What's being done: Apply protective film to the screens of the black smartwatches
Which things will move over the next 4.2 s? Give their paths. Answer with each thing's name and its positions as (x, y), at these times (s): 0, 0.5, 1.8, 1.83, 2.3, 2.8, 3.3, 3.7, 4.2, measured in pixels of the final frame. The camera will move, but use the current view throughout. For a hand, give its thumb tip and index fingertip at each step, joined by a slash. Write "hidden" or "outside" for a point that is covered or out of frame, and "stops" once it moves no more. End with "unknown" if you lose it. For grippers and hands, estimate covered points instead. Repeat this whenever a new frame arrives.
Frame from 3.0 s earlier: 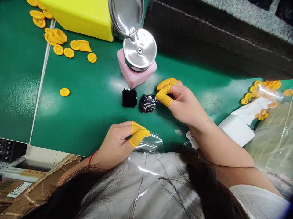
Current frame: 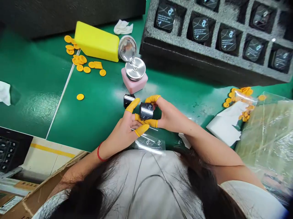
black smartwatch body: (146, 111) (154, 124) (160, 124) (160, 124) (164, 119) (232, 0) (238, 8) stops
black smartwatch body: (129, 100) (129, 100) (129, 100) (129, 100) (129, 100) (129, 100) (134, 103) (152, 109) (152, 109)
clear film backing sheet: (149, 140) (156, 152) (157, 152) (157, 152) (160, 151) (125, 137) (130, 143) (144, 136) (152, 138)
printed screen protector film: (146, 111) (154, 124) (160, 123) (160, 123) (164, 119) (232, 0) (238, 8) stops
left hand: (148, 127)/(138, 100) (158, 139)/(152, 111) (160, 136)/(159, 113) (159, 135)/(159, 113) (163, 133)/(157, 104) (122, 115)/(109, 97) (136, 116)/(130, 103) (142, 124)/(128, 92) (143, 138)/(144, 114)
right hand: (145, 121)/(146, 106) (160, 135)/(154, 123) (155, 135)/(157, 123) (154, 134)/(156, 122) (166, 119)/(163, 116) outside (187, 67)/(179, 63) (169, 118)/(167, 108) (163, 128)/(157, 121)

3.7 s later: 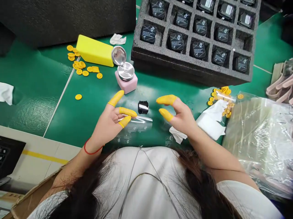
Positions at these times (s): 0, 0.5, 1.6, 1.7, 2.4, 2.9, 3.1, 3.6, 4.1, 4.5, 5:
clear film backing sheet: (136, 129) (143, 131) (142, 127) (142, 127) (134, 134) stops
small white wiping cloth: (178, 134) (178, 134) (178, 134) (178, 134) (178, 134) (178, 134) (178, 134) (178, 134) (178, 134) (177, 133) (154, 113)
left hand: (133, 118)/(121, 91) (135, 132)/(134, 108) (138, 121)/(132, 102) (137, 121)/(133, 103) (140, 119)/(145, 103) (138, 117)/(146, 104) (139, 116)/(146, 104) (140, 115)/(146, 103) (140, 116)/(147, 102) (143, 116)/(147, 101) (140, 117)/(146, 103)
right hand: (157, 112)/(155, 104) (153, 122)/(148, 117) (156, 110)/(153, 109) (156, 110)/(152, 109) (152, 111)/(152, 113) (155, 112)/(152, 112) (156, 111)/(153, 112) (156, 111)/(153, 112) (157, 112)/(152, 111) (169, 126)/(169, 122) (155, 110)/(152, 109)

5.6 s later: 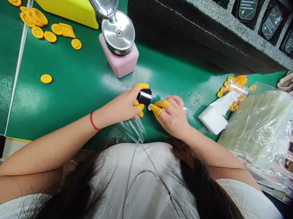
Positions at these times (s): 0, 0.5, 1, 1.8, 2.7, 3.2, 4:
clear film backing sheet: (130, 131) (151, 120) (143, 115) (135, 133) stops
small white wiping cloth: (153, 109) (169, 112) (166, 112) stops
printed screen protector film: hidden hidden (151, 114) (145, 98) stops
left hand: (138, 109)/(147, 91) (141, 116)/(137, 67) (139, 109)/(129, 75) (140, 122)/(135, 129) (139, 121)/(130, 128) (137, 120)/(127, 127) (138, 119)/(130, 126)
right hand: (156, 110)/(153, 110) (165, 108)/(163, 109) (162, 111)/(161, 112) (151, 91)/(152, 95) (151, 91)/(152, 95) (151, 91)/(152, 95) (153, 89)/(153, 92)

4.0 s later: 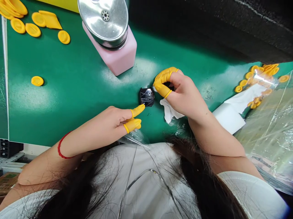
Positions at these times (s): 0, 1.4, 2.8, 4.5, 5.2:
black smartwatch body: hidden hidden hidden (149, 131) (151, 121)
clear film backing sheet: (134, 137) (129, 149) (156, 136) (150, 157) (153, 155)
small white wiping cloth: (170, 111) (170, 111) (170, 111) (170, 111) outside
left hand: (139, 123)/(131, 130) (141, 127)/(139, 104) (161, 116)/(160, 95) (159, 153)/(162, 109) (164, 146)/(157, 107)

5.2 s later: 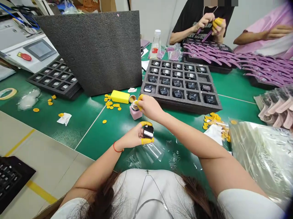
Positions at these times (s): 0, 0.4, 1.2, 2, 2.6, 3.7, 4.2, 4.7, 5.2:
black smartwatch body: (148, 131) (146, 128) (149, 132) (148, 132) (148, 130) (140, 122) (141, 123) (144, 126) (142, 122)
clear film backing sheet: (151, 152) (151, 145) (153, 148) (152, 147) (154, 144) (153, 131) (152, 133) (154, 134) (152, 137)
small white wiping cloth: (137, 103) (148, 118) (149, 127) (148, 131) (155, 123) (164, 118) stops
left hand: (154, 141)/(151, 127) (152, 136)/(147, 122) (154, 140)/(151, 127) (153, 141)/(151, 126) (153, 139)/(150, 124) (147, 129)/(139, 118) (148, 131)/(141, 119) (151, 135)/(145, 120) (150, 129)/(142, 118)
right hand: (139, 105)/(138, 106) (152, 119)/(146, 118) (153, 133)/(149, 132) (152, 134)/(149, 134) (159, 126)/(154, 123) (159, 130)/(157, 120) (161, 126)/(158, 124) (158, 129)/(158, 130) (162, 127)/(162, 129)

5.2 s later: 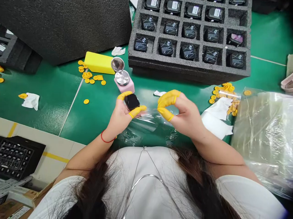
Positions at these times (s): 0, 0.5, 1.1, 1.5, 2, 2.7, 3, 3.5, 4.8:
black smartwatch body: (132, 102) (146, 115) stops
clear film backing sheet: (146, 120) (152, 133) (152, 133) (152, 133) (152, 133) (153, 132) (153, 132) (153, 133) (153, 135)
printed screen protector film: (153, 116) (147, 115) stops
left hand: (144, 110)/(132, 96) (152, 127)/(149, 108) stops
right hand: (160, 108)/(160, 111) (149, 110)/(153, 112) (149, 110)/(152, 111) (149, 110)/(152, 111) (149, 110)/(153, 111) (150, 110)/(153, 111) (150, 110)/(153, 111) (149, 110)/(153, 112) (156, 97)/(149, 106)

